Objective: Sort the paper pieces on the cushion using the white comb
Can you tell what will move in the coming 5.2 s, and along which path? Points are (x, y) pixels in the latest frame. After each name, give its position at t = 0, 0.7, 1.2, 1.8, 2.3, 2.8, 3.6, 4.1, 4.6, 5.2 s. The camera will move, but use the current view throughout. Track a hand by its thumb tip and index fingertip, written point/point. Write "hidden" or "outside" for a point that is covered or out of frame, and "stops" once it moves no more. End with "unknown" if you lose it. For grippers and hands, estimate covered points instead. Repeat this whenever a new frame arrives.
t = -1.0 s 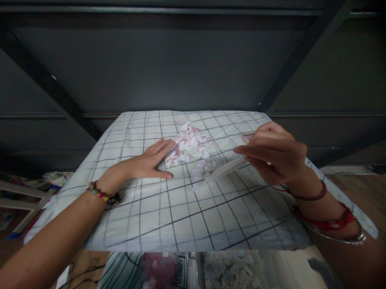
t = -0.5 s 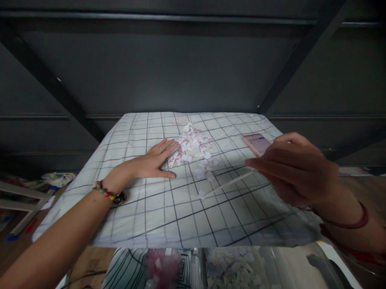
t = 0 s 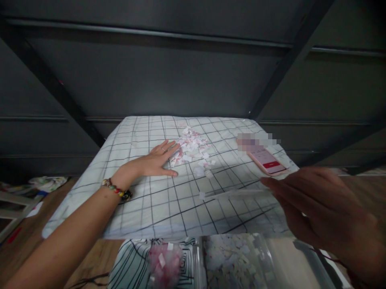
white slotted plastic comb: (226, 193) (222, 216) (231, 190) (226, 155) (224, 164) (239, 176) (237, 190) (224, 201) (209, 229) (220, 276)
small bunch of white paper scraps: (201, 169) (201, 169) (201, 169) (201, 169) (201, 179) (202, 186) (201, 196) (190, 207) (176, 232) (173, 239)

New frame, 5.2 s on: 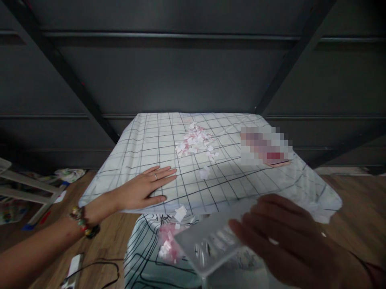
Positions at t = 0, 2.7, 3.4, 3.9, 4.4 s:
white slotted plastic comb: (218, 239) (227, 188) stops
left hand: (166, 197)/(178, 177) (147, 244)/(157, 239) (159, 245)/(168, 239) (182, 258)/(184, 246) (180, 245)/(183, 247)

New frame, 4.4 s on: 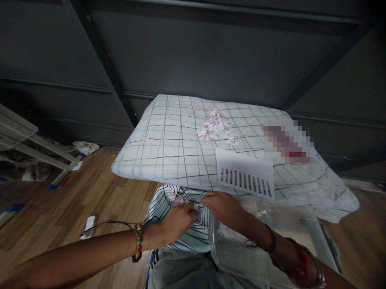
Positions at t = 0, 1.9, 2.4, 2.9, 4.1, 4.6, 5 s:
left hand: (191, 218)/(193, 220) (176, 215)/(177, 215) (177, 215)/(178, 214) (177, 214)/(177, 214) (216, 165)/(211, 162) (220, 130)/(217, 134) (212, 127)/(210, 131)

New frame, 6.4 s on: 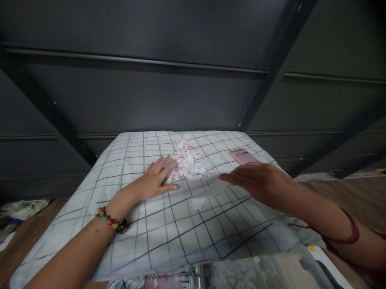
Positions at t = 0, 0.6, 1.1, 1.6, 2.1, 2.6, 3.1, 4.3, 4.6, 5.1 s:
white slotted plastic comb: (214, 188) (230, 188) (227, 192) (230, 203) (234, 219) (218, 202) (228, 193) (236, 192) (222, 192) (217, 193)
small cluster of white paper pieces: (198, 203) (198, 203) (198, 203) (198, 203) (200, 206) (196, 206) (205, 200) (215, 199) stops
left hand: (177, 186)/(175, 162) (181, 194)/(182, 164) (181, 194)/(182, 165) (180, 192)/(182, 165) (180, 197)/(182, 166) (176, 192)/(176, 163) (176, 190)/(176, 163) (176, 189)/(177, 164) unknown
right hand: (239, 177)/(219, 179) (276, 183)/(243, 180) (264, 181)/(238, 181) unknown

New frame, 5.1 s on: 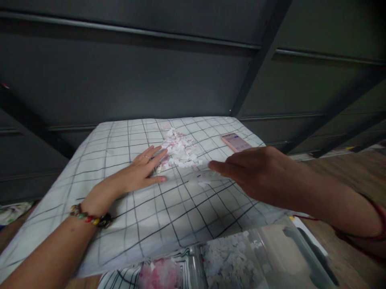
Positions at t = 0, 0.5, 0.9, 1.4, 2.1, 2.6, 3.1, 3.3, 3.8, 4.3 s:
white slotted plastic comb: (206, 177) (231, 175) (245, 174) (247, 168) (227, 170) (227, 169) (215, 173) (215, 173) (213, 175) (213, 171)
small cluster of white paper pieces: (204, 183) (210, 184) (212, 185) (212, 183) (204, 185) (202, 184) (192, 187) stops
left hand: (166, 177)/(166, 152) (166, 181)/(166, 151) (166, 180)/(166, 152) (165, 179)/(166, 152) (166, 178)/(166, 151) (165, 178)/(167, 152) (169, 178)/(177, 161) (179, 188)/(190, 185) (179, 189)/(189, 184) (178, 189)/(186, 183)
right hand: (237, 166)/(212, 168) (266, 165)/(236, 165) (276, 166)/(253, 164) (274, 159)/(254, 156) (251, 158)/(224, 159) (251, 156)/(224, 156) (240, 160)/(215, 163) (242, 161)/(216, 164) (245, 161)/(217, 162) (245, 158)/(220, 160)

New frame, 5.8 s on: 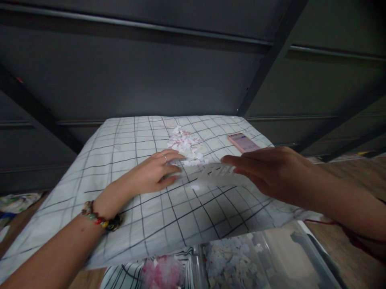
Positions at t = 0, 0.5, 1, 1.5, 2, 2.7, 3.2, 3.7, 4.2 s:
white slotted plastic comb: (214, 174) (235, 164) (232, 167) (232, 159) (234, 164) (231, 149) (227, 152) (221, 165) (217, 173)
small cluster of white paper pieces: (195, 186) (212, 176) (220, 183) stops
left hand: (179, 177)/(184, 175) (179, 190)/(186, 163) stops
right hand: (245, 164)/(221, 164) (253, 155)/(237, 157) (258, 156)/(244, 162) (257, 150)/(244, 155) (261, 153)/(247, 160) (255, 145)/(239, 145) (255, 150)/(238, 150) (243, 160)/(226, 160) (247, 161)/(229, 164)

